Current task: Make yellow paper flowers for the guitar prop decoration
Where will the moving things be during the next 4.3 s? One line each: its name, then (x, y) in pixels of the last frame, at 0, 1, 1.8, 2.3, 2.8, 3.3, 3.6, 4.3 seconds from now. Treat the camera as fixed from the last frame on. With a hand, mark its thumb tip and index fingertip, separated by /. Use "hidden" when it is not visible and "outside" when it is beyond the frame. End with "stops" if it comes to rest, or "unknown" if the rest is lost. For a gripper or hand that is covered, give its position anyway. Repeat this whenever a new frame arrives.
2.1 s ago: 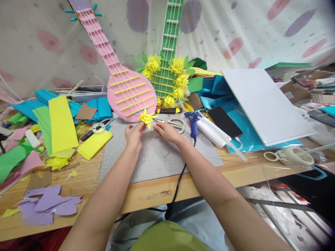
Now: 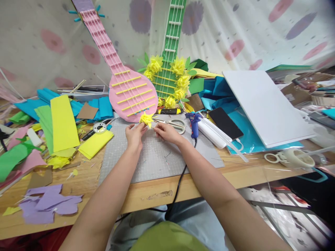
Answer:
yellow paper flower: (147, 120) (158, 125) (161, 122) stops
thin wooden stick: (153, 127) (170, 127) stops
left hand: (143, 123)/(133, 124) (154, 125)/(147, 123) (154, 124)/(150, 127) (154, 123)/(152, 126) (154, 126)/(149, 125) (155, 127)/(152, 123) (155, 127)/(153, 123) (156, 125)/(149, 121)
right hand: (154, 129)/(156, 133) (158, 124)/(162, 118) (159, 120)/(167, 117) stops

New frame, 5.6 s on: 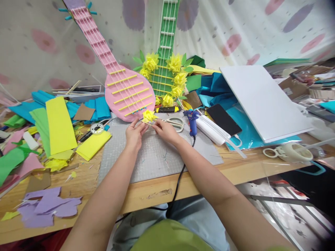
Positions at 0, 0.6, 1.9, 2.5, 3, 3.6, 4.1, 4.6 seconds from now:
yellow paper flower: (149, 116) (144, 114) (155, 121) (155, 121) (155, 121) (145, 119) (147, 119) (148, 118)
thin wooden stick: (151, 125) (153, 121) (163, 136) (163, 137) (163, 137) (151, 127) (153, 126) (155, 126)
left hand: (144, 123)/(139, 118) (140, 122)/(130, 123) (154, 125)/(145, 126) (152, 125)/(143, 125) (153, 125)/(142, 127) (142, 123)/(138, 123) (144, 125)/(140, 124) (146, 124)/(136, 124)
right hand: (153, 126)/(154, 129) (150, 126)/(153, 127) (156, 120)/(158, 119) (156, 120)/(157, 119) (156, 120)/(157, 119) (151, 128)/(155, 129) (153, 127)/(157, 133) (156, 126)/(159, 130)

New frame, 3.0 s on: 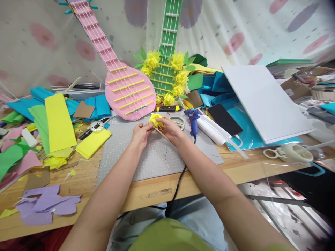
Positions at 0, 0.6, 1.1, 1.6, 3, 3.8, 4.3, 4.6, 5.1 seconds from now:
yellow paper flower: (155, 120) (146, 117) (147, 118) (149, 117) (150, 121) (151, 123) (150, 123) (149, 123) (147, 121)
thin wooden stick: (163, 136) (152, 126) (153, 125) (155, 124) (158, 127) (159, 128) (159, 128) (158, 128) (155, 127)
left hand: (153, 124)/(142, 125) (143, 121)/(139, 122) (144, 123)/(140, 122) (146, 123)/(136, 123) (150, 127)/(148, 124) (151, 131)/(142, 124) (151, 128)/(139, 122) (149, 126)/(138, 123) (146, 125)/(134, 124)
right hand: (156, 119)/(158, 118) (152, 127)/(156, 128) (154, 126)/(157, 131) (157, 125)/(159, 129) (157, 128)/(162, 130) (159, 130)/(163, 131) (159, 129)/(163, 131) (157, 128)/(162, 132) (154, 128)/(158, 133)

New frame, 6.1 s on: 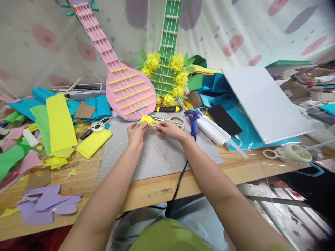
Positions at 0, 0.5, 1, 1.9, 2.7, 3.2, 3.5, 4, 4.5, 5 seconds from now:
yellow paper flower: (148, 120) (147, 121) (147, 122) (139, 118) (157, 120) (158, 119) (157, 119) stops
thin wooden stick: (155, 125) (154, 127) (155, 127) (155, 127) (168, 128) (170, 127) (168, 127) stops
left hand: (146, 124)/(136, 123) (145, 125)/(133, 123) (147, 125)/(136, 123) (139, 122)/(129, 121) (157, 127)/(155, 126) (157, 127)/(152, 125) (154, 127)/(148, 124) (154, 125)/(150, 124) (148, 123)/(143, 123) (152, 125)/(149, 122)
right hand: (155, 126)/(158, 132) (155, 127)/(157, 134) (155, 126)/(157, 133) (158, 130)/(164, 131) (157, 118)/(161, 117) (158, 116)/(165, 114) (155, 119)/(162, 114) stops

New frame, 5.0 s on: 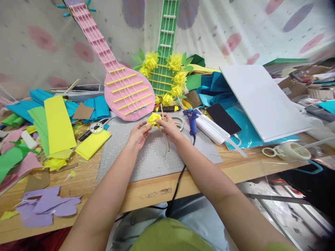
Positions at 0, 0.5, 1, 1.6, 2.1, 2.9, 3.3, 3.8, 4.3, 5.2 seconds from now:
yellow paper flower: (154, 120) (153, 121) (147, 117) (148, 117) (146, 115) (148, 117) (150, 117) (150, 116) (147, 116) (141, 117)
thin wooden stick: (165, 127) (166, 128) (156, 119) (152, 125) (151, 123) hidden hidden hidden (151, 123) (149, 125)
left hand: (151, 125)/(147, 122) (151, 124)/(144, 119) (143, 121)/(138, 119) (145, 123)/(140, 118) (142, 122)/(132, 123) (145, 123)/(137, 123) (147, 122)/(141, 122) (148, 122)/(141, 123) (145, 121)/(135, 124) (140, 119)/(131, 123)
right hand: (154, 119)/(159, 116) (155, 121)/(159, 116) (156, 116)/(155, 120) (152, 125)/(154, 128) (151, 126)/(151, 130) (150, 125)/(150, 126) (151, 123)/(151, 127) (154, 121)/(154, 123) (151, 125)/(154, 126) (150, 127)/(151, 129)

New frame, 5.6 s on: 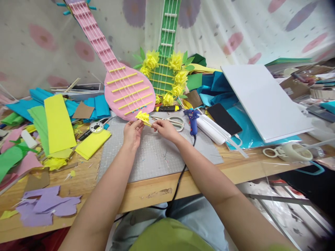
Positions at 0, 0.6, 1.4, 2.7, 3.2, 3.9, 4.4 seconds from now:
yellow paper flower: (143, 118) (143, 118) (142, 118) (143, 119) (143, 118) (142, 122) (158, 122)
thin wooden stick: (150, 125) (151, 125) (150, 125) (151, 126) (151, 125) (168, 130) (169, 127)
left hand: (141, 120)/(134, 121) (141, 122)/(133, 124) (141, 122)/(132, 124) (143, 124)/(136, 123) (141, 123)/(134, 123) (139, 123)/(134, 121) (151, 123)/(147, 124)
right hand: (152, 125)/(152, 130) (151, 126)/(152, 129) (153, 126)/(154, 131) (152, 126)/(154, 131) (151, 127)/(153, 131) (152, 123)/(157, 120) (157, 119)/(161, 117)

